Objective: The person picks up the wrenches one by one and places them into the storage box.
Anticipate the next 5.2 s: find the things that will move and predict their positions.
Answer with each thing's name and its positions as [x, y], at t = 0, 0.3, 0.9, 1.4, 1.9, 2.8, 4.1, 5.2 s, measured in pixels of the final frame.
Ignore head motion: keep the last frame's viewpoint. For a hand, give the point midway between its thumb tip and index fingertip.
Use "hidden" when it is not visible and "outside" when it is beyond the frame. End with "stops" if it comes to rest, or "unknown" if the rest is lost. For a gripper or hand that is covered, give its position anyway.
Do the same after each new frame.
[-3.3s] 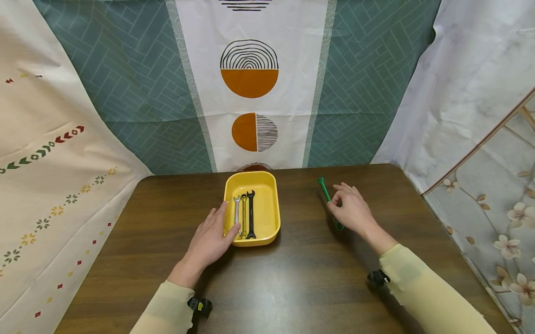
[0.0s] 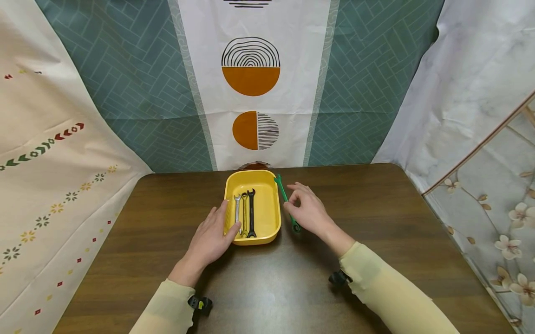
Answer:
green wrench: [287, 202] [282, 202] [275, 204] [268, 204] [264, 204] [258, 206] [257, 210] [255, 212]
right hand: [285, 206] [281, 206] [273, 207] [267, 207] [261, 207] [256, 212] [258, 216] [256, 216]

